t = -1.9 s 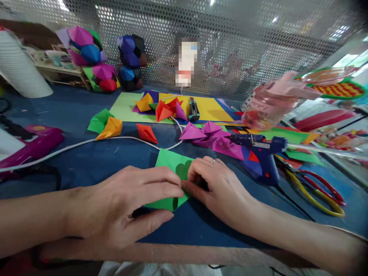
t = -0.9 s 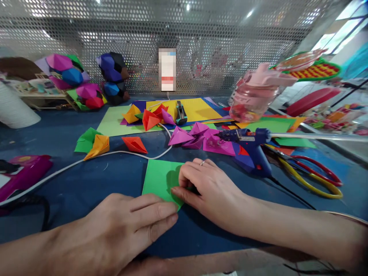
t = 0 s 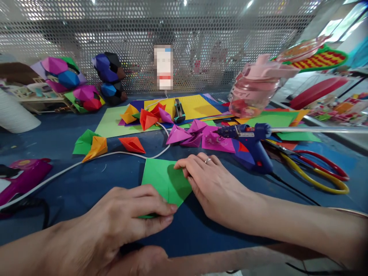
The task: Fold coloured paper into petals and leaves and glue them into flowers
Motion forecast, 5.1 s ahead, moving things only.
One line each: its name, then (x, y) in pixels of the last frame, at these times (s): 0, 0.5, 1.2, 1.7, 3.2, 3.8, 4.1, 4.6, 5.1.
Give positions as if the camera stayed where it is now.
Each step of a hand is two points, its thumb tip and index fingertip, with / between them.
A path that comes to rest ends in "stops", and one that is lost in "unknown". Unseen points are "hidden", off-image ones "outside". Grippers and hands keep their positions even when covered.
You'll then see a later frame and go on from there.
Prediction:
green origami paper: (164, 183) (166, 187) (166, 191) (170, 190) (170, 188) (171, 187) (170, 185) stops
left hand: (158, 250)/(181, 228) (153, 226)/(180, 221) (146, 210)/(157, 216) (167, 197)/(157, 200) (163, 197)/(153, 201) (161, 197)/(153, 200) (161, 195)/(152, 196) (162, 196)/(148, 195) (163, 196)/(150, 183)
right hand: (193, 181)/(178, 172) (192, 192)/(179, 204) (187, 212)/(175, 219) (185, 226)/(175, 231) (186, 227)/(176, 230) (187, 239)/(163, 225) (184, 255)/(165, 228) (186, 251)/(164, 228) (188, 247)/(164, 230)

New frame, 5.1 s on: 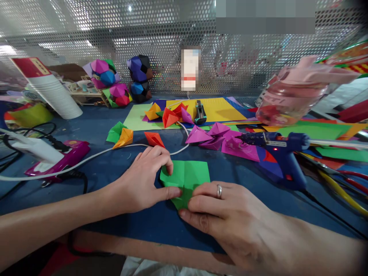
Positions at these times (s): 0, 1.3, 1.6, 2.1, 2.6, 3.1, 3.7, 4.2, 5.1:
green origami paper: (185, 181) (182, 182) (182, 183) (180, 180) (181, 180) (184, 182) (185, 184) (192, 181) (197, 165)
right hand: (201, 241)/(179, 219) (203, 194)/(186, 193) (188, 187)/(195, 189) (186, 187)/(194, 189) (188, 188)/(194, 189) (188, 194)/(190, 177) (200, 182)/(192, 167) (196, 183)/(195, 158) (228, 169)/(208, 158)

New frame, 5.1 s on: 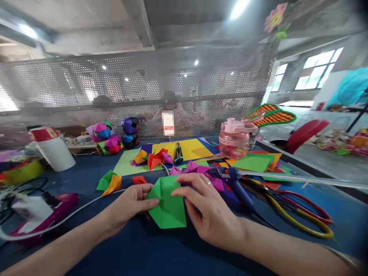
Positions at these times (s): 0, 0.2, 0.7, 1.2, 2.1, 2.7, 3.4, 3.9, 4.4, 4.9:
green origami paper: (168, 202) (164, 208) (166, 212) (167, 213) (167, 219) (164, 216) (162, 218) (161, 217) (164, 214) (165, 215)
left hand: (164, 201)/(165, 196) (162, 204)/(163, 199) (157, 211)/(162, 189) (149, 234)/(163, 223) (148, 243)/(162, 234) (146, 259)/(165, 251) (147, 257)/(162, 258) (147, 250)/(163, 245) (155, 265)/(169, 247) (156, 261)/(169, 249)
right hand: (190, 201)/(173, 194) (181, 215)/(169, 220) (178, 227)/(173, 232) (179, 224)/(172, 229) (178, 234)/(173, 239) (174, 239)/(178, 243) (165, 221)/(174, 223) (167, 223)/(175, 224) (169, 224)/(175, 223) (168, 225)/(172, 211)

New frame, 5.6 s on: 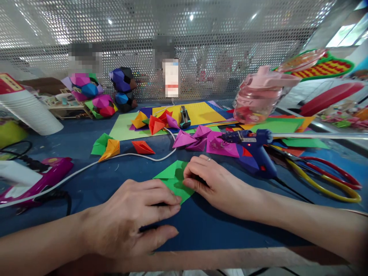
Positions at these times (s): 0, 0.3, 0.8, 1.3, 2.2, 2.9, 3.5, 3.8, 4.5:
left hand: (171, 228)/(183, 214) (172, 227)/(184, 213) (169, 217)/(178, 215) (170, 220)/(171, 221) (171, 227)/(181, 215) (174, 229)/(183, 216) (173, 227)/(182, 216) stops
right hand: (184, 180)/(191, 185) (180, 187)/(189, 185) (181, 189)/(189, 186) (181, 186)/(188, 187) (183, 186)/(188, 188) (185, 191)/(185, 186) (183, 196)/(184, 183) (186, 195)/(183, 177) (194, 190)/(180, 171)

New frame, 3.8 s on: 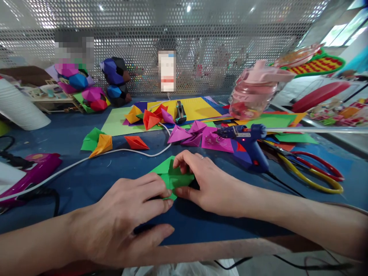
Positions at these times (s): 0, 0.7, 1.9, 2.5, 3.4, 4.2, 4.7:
green origami paper: (170, 176) (171, 177) (170, 174) (172, 191) (166, 188) (161, 185) (162, 184)
left hand: (167, 222)/(176, 211) (165, 221)/(176, 212) (156, 194)/(154, 187) (145, 184)/(151, 192) (140, 215)/(160, 215) (137, 222)/(157, 225) unknown
right hand: (181, 189)/(178, 172) (188, 184)/(174, 166) (187, 164)/(182, 167) (187, 186)/(168, 184) (186, 211)/(174, 205) (165, 187)/(175, 187) (166, 187)/(175, 187)

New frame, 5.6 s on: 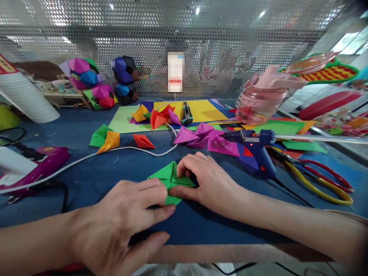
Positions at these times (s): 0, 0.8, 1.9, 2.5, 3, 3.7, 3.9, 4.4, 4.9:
green origami paper: (172, 181) (172, 182) (185, 191) (178, 163) (179, 162) (180, 161) (180, 162) (179, 165) (183, 153)
left hand: (163, 231)/(180, 219) (154, 239)/(177, 215) (187, 176)/(189, 170) (184, 162)/(180, 155) (177, 148)/(180, 154) (166, 146)/(174, 164) (168, 146)/(176, 163) (178, 152)/(177, 162) (176, 154)/(178, 157)
right hand: (171, 191)/(182, 178) (181, 185)/(185, 171) (193, 166)/(193, 167) (191, 163)/(186, 156) (192, 161)/(187, 157) (196, 159)/(191, 149) (194, 160)/(190, 152) (188, 172)/(187, 150) (190, 168)/(181, 161)

